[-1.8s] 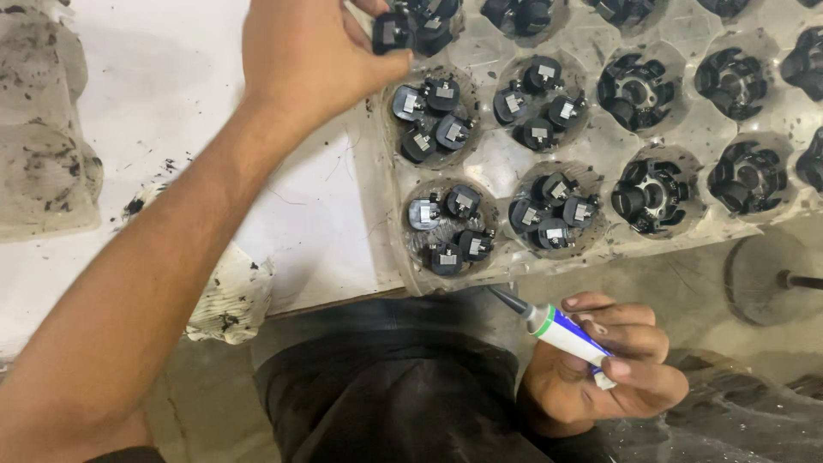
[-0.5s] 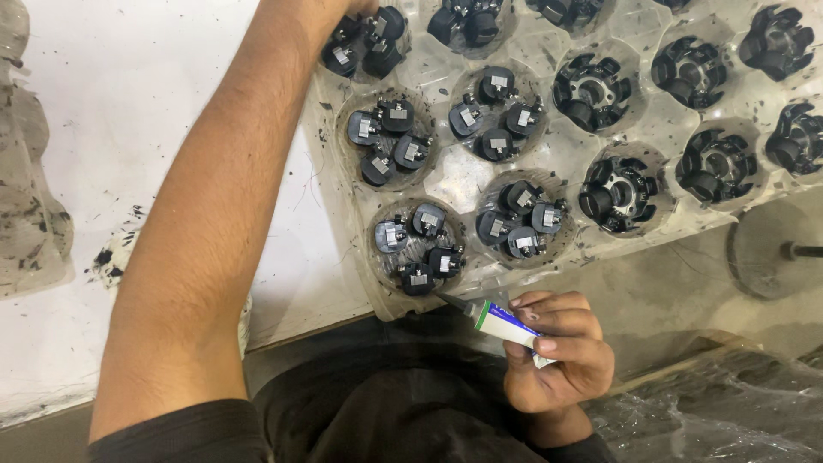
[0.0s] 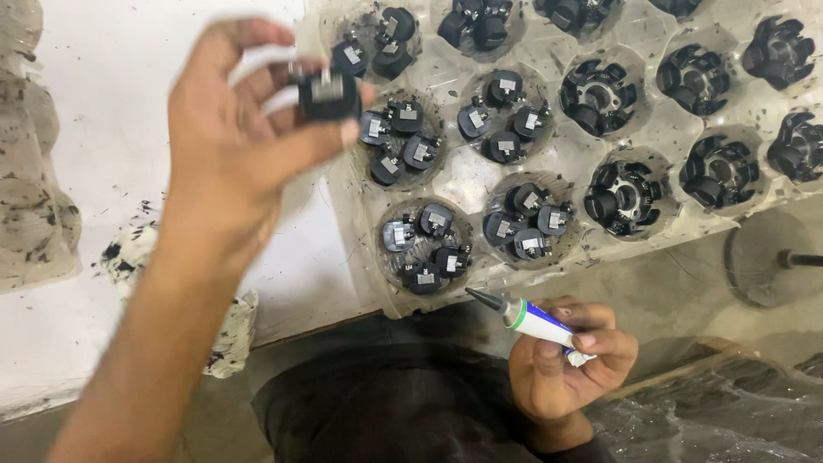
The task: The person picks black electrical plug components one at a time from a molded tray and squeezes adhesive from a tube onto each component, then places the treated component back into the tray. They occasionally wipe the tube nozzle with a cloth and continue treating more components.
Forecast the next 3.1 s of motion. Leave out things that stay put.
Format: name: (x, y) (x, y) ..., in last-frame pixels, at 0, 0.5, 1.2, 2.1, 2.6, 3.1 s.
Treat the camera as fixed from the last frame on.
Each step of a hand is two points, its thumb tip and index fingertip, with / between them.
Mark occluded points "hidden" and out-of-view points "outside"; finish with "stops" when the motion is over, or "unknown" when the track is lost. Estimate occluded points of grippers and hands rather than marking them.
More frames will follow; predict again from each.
white and blue adhesive tube: (540, 323) (486, 344) (487, 343) (510, 348) (502, 350) (489, 347)
black plug component: (328, 94) (382, 304) (402, 300) (417, 314) (424, 323) (410, 325)
left hand: (341, 128)/(289, 43) (399, 315)/(379, 275) (412, 322)/(396, 271) (422, 338)/(412, 283) (422, 350)/(428, 297) (397, 344)/(418, 300)
right hand: (546, 339)/(583, 338) (494, 355)/(535, 357) (499, 356)/(516, 371) (516, 358)/(553, 376) (512, 356)/(551, 377) (500, 358)/(532, 372)

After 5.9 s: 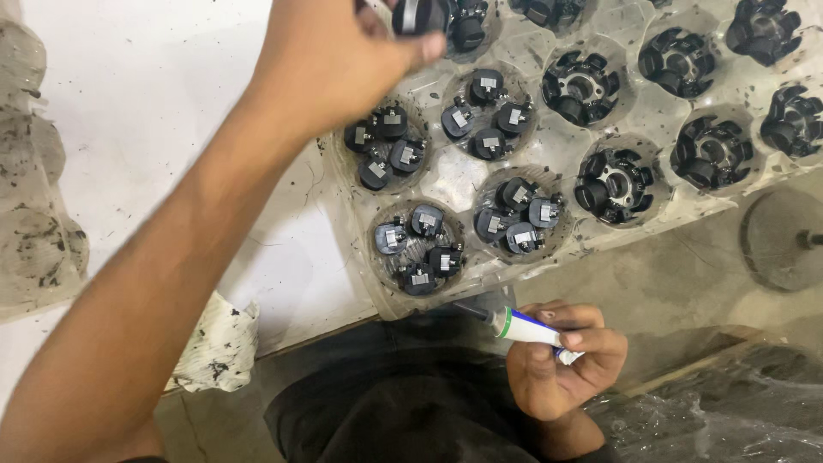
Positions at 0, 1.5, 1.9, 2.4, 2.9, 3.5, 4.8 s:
white and blue adhesive tube: (525, 328) (485, 347) (485, 343) (483, 342) (477, 344) (480, 344) (540, 334)
black plug component: (419, 15) (392, 311) (391, 307) (388, 304) (391, 317) (398, 328) hidden
left hand: (415, 85)/(407, 34) (408, 333)/(386, 286) (410, 333)/(387, 282) (407, 328)/(387, 278) (403, 341)/(395, 291) (397, 350)/(406, 306) unknown
right hand: (537, 343)/(574, 335) (487, 365)/(511, 374) (494, 359)/(511, 367) (492, 356)/(507, 364) (491, 356)/(519, 367) (491, 353)/(513, 368) (550, 347)/(592, 350)

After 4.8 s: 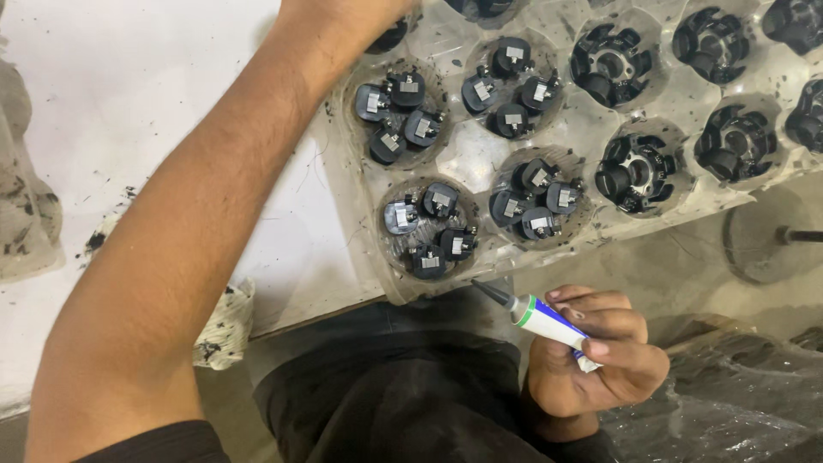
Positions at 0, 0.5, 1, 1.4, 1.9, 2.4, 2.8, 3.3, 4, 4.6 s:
white and blue adhesive tube: (549, 323) (523, 310) (518, 305) (510, 304) (561, 315) (475, 310) (474, 326) (475, 329) (477, 330) (496, 325)
black plug component: hidden hidden hidden hidden (400, 15) (332, 291) (370, 300) (381, 293) (384, 288) (402, 306)
right hand: (560, 336)/(603, 341) (527, 322)/(567, 325) (520, 315)/(556, 316) (513, 314)/(548, 315) (564, 328)/(603, 327) (491, 324)/(521, 312) (476, 334)/(516, 338) (483, 340)/(499, 352) (488, 341)/(500, 354) (495, 331)/(539, 342)

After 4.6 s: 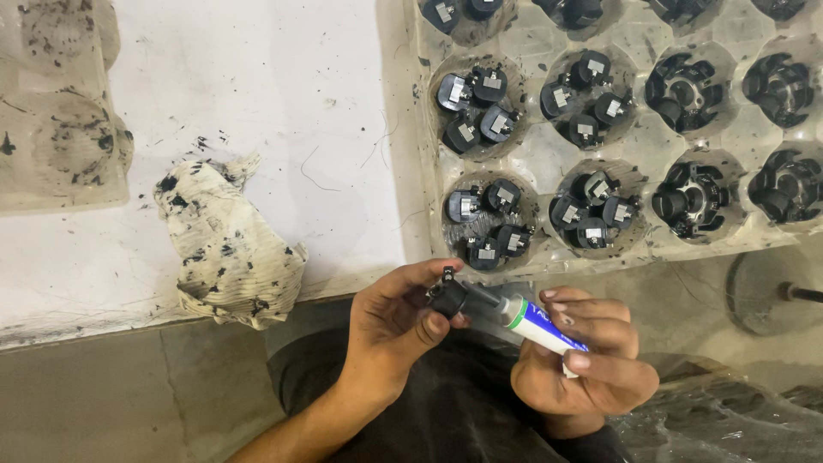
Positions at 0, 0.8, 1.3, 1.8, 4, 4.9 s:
white and blue adhesive tube: (539, 327) (518, 326) (626, 330) (599, 325) (598, 327) (545, 349)
black plug component: (446, 296) (440, 303) (454, 78) outside hidden outside
left hand: (444, 316)/(446, 268) (426, 318)/(448, 283) (447, 115)/(451, 56) (445, 42)/outside outside (458, 310)/(455, 262)
right hand: (537, 333)/(583, 349) (522, 330)/(561, 343) (628, 345)/(679, 356) (606, 338)/(645, 347) (602, 343)/(638, 345) (536, 359)/(590, 368)

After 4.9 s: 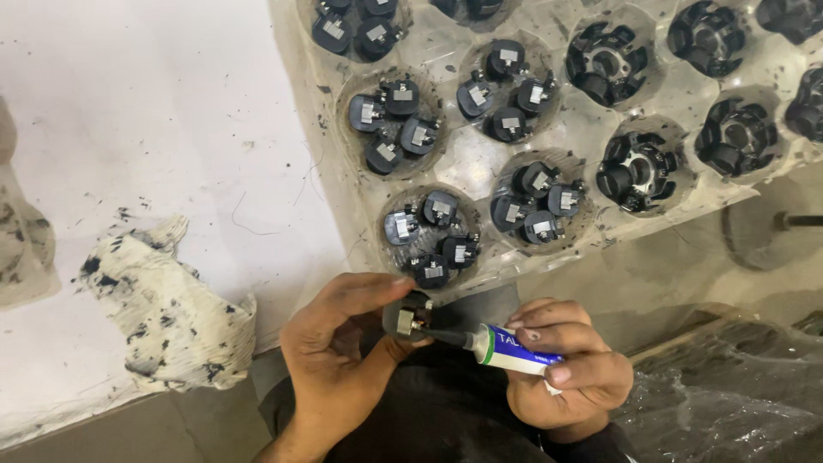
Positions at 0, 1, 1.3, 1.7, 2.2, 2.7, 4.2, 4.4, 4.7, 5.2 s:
white and blue adhesive tube: (512, 351) (516, 334) (517, 334) (512, 337) (525, 348) (513, 333) (575, 313) (570, 308) (559, 302) (567, 314)
black plug component: (406, 318) (419, 294) (418, 290) (416, 292) (429, 322) (425, 316) hidden hidden hidden hidden
left hand: (417, 329)/(401, 283) (431, 320)/(412, 264) (430, 316)/(411, 261) (432, 315)/(410, 261) (432, 349)/(427, 292) (417, 343)/(425, 292) unknown
right hand: (506, 363)/(559, 364) (523, 344)/(549, 353) (522, 344)/(550, 353) (517, 348)/(538, 358) (523, 346)/(579, 364) (514, 332)/(557, 352) (575, 322)/(620, 327) (571, 317)/(616, 321) (560, 306)/(604, 313) (570, 322)/(614, 325)

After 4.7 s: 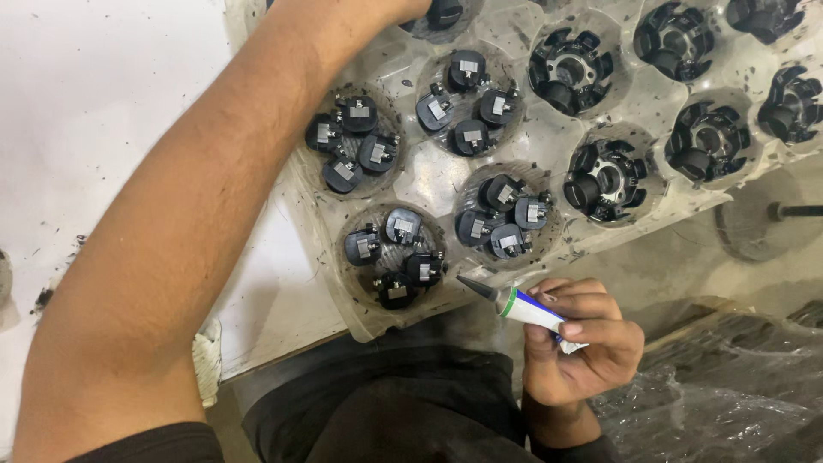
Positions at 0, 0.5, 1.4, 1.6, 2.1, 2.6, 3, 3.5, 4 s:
white and blue adhesive tube: (532, 313) (541, 324) (464, 370) (461, 371) (466, 361) (470, 357) (472, 358) (475, 373) (480, 364)
black plug component: hidden (444, 2) (351, 342) (361, 342) (369, 332) (372, 326) (373, 323) (387, 340) (396, 354)
right hand: (534, 317)/(577, 323) (544, 333)/(588, 335) (467, 383)/(509, 375) (464, 378)/(508, 379) (473, 359)/(496, 378) (480, 357)/(496, 375) (481, 363)/(496, 377) (477, 378)/(523, 383) (484, 358)/(522, 383)

